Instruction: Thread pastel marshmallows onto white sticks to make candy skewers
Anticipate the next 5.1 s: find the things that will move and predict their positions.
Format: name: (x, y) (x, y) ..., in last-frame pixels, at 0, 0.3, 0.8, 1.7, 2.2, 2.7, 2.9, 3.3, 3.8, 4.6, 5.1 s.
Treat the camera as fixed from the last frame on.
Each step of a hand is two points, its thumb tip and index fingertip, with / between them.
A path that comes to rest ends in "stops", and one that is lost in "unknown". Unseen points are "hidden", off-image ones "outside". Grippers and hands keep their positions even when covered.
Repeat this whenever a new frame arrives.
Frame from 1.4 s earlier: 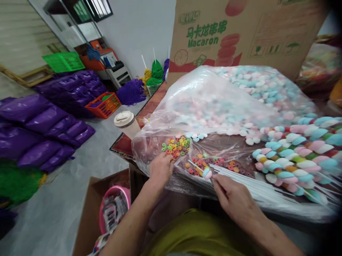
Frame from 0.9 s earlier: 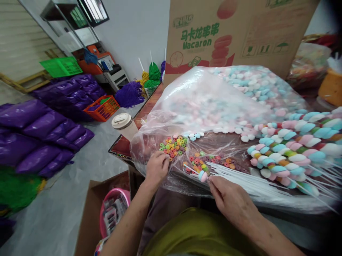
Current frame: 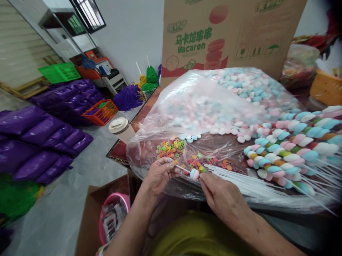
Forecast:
white stick with pastel marshmallows: (195, 174) (197, 175) (198, 171) (201, 172) (203, 170) (201, 166) (201, 165) (213, 163) (216, 164) (220, 165) (217, 158)
orange candy ring: (176, 162) (178, 164) (183, 162) (196, 169) (198, 167) (196, 163) (197, 162) (208, 160) (211, 161) (215, 161) (214, 154)
left hand: (175, 164)/(172, 162) (179, 165)/(178, 162) (183, 161)/(190, 167) (185, 161)/(185, 159) (185, 161)/(186, 156) (189, 157)/(184, 149) (189, 157)/(182, 149) (189, 164)/(193, 162) (182, 152)/(183, 154) (192, 162)/(192, 159) (203, 166)/(200, 161)
right hand: (203, 181)/(201, 187) (206, 182)/(202, 186) (203, 177)/(202, 185) (209, 178)/(207, 185) (210, 177)/(208, 182) (209, 174)/(205, 176) (206, 171)/(204, 177) (219, 168)/(219, 176) (220, 169)/(220, 175) (224, 172)/(223, 176) (219, 166)/(223, 178)

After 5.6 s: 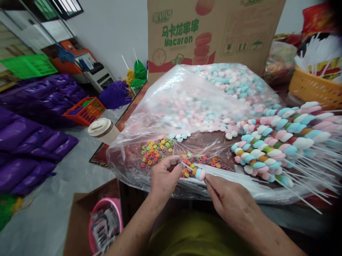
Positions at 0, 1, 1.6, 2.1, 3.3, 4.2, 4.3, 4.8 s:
white stick with pastel marshmallows: (200, 174) (187, 140) (190, 150) (195, 154) (202, 181) (194, 174) stops
blue and white marshmallow: hidden (176, 152) (185, 165) (187, 165) (180, 165) (186, 171) (183, 167) (184, 168)
left hand: (183, 165)/(182, 159) (176, 151)/(174, 146) (186, 167)/(183, 161) (192, 173)/(189, 159) (179, 171)/(181, 162) (184, 177)/(191, 170) (178, 172)/(181, 161) (158, 157)/(160, 156)
right hand: (208, 182)/(205, 187) (191, 143)/(189, 143) (190, 160)/(183, 159) (191, 163)/(186, 160) (212, 190)/(211, 195) (205, 183)/(196, 183) (204, 179)/(197, 180) (199, 178)/(198, 184)

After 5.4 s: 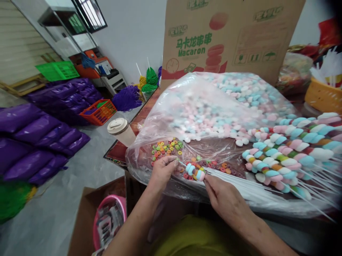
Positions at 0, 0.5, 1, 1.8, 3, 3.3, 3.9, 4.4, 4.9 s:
white stick with pastel marshmallows: (200, 176) (201, 178) (207, 167) (204, 170) (204, 148) (203, 154) (204, 160) (216, 182) (214, 184)
blue and white marshmallow: (190, 169) (191, 171) (198, 160) (195, 163) (198, 138) (198, 143) (197, 150) (205, 176) (204, 178)
green candy ring: hidden hidden hidden (189, 159) (195, 132) (195, 136) (192, 143) (197, 170) (198, 173)
white marshmallow: hidden hidden hidden hidden (198, 156) (195, 160) (198, 169) (188, 163) (192, 169)
left hand: (178, 161)/(179, 159) (182, 167)/(185, 163) (179, 152)/(180, 155) (188, 164)/(191, 159) (198, 161)/(200, 152) (202, 168)/(200, 156) (207, 177)/(207, 171) (193, 168)/(192, 160) (190, 176)/(196, 165)
right hand: (208, 182)/(207, 189) (211, 187)/(206, 189) (213, 172)/(212, 178) (214, 178)/(209, 181) (204, 157)/(205, 159) (209, 166)/(208, 167) (207, 168)/(204, 172) (229, 196)/(222, 197) (234, 203)/(227, 201)

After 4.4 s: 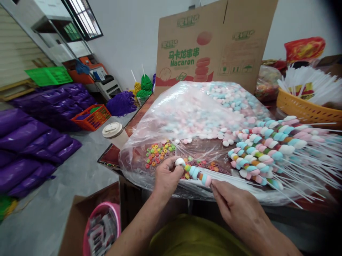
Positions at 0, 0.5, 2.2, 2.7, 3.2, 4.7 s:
white stick with pastel marshmallows: (204, 178) (203, 181) (324, 114) (300, 126) (300, 126) hidden
blue and white marshmallow: (194, 173) (194, 175) (314, 109) hidden hidden hidden
white marshmallow: (180, 163) (183, 168) (297, 105) (281, 119) (281, 119) hidden
left hand: (183, 166)/(183, 159) (181, 173)/(186, 164) (179, 159)/(178, 157) (169, 131)/(170, 126) (181, 139)/(178, 133) (191, 162)/(187, 164)
right hand: (214, 189)/(209, 191) (218, 195)/(213, 194) outside/(339, 132) (227, 167)/(231, 176) (213, 167)/(213, 172) (206, 139)/(207, 138)

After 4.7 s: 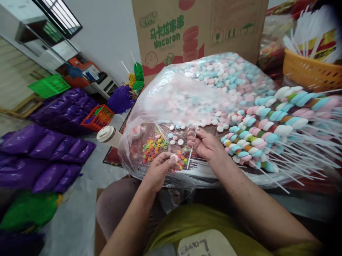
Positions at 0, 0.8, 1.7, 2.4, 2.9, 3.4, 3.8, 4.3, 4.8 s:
white plastic stick: (192, 148) (189, 139) (174, 155) (171, 146) (171, 154) (173, 155) (174, 160) (172, 155) (169, 167)
pink and white marshmallow: (174, 159) (156, 151) (163, 148) (158, 149) (159, 150) (164, 153) (164, 155) (175, 155) (173, 167)
left hand: (175, 158)/(174, 159) (160, 149)/(158, 152) (165, 153)/(167, 146) (159, 150)/(160, 147) (160, 153)/(160, 148) (164, 158)/(167, 152) (162, 160)/(165, 153) (151, 156)/(153, 155) (160, 168)/(162, 161)
right hand: (193, 131)/(193, 129) (188, 143)/(186, 143) (163, 145)/(169, 148) (173, 152)/(167, 145) (183, 160)/(171, 150) (180, 161)/(172, 153) (185, 165)/(179, 164) (181, 158)/(180, 162) (181, 170)/(177, 172)

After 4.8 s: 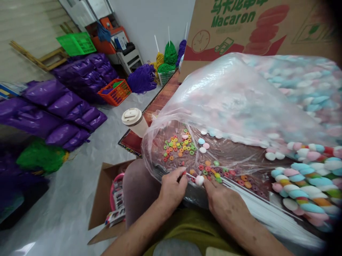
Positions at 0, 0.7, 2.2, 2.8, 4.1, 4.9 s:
white plastic stick: (195, 178) (214, 164) (198, 172) (208, 165) (204, 142) (212, 156)
pink and white marshmallow: (199, 181) (218, 167) (201, 175) (212, 168) (202, 139) (210, 153)
red candy ring: (185, 173) (205, 166) (191, 168) hidden hidden hidden
pink and white marshmallow: hidden hidden hidden (203, 149) (194, 149) (203, 159)
left hand: (186, 177)/(189, 170) (198, 177)/(205, 166) (193, 173)/(192, 171) (187, 156)/(191, 157) (198, 150)/(197, 148) (203, 163)/(202, 157)
right hand: (212, 189)/(204, 187) (225, 175)/(223, 179) (213, 186)/(207, 186) (217, 175)/(215, 180) (205, 145)/(204, 146) (210, 163)/(213, 165)

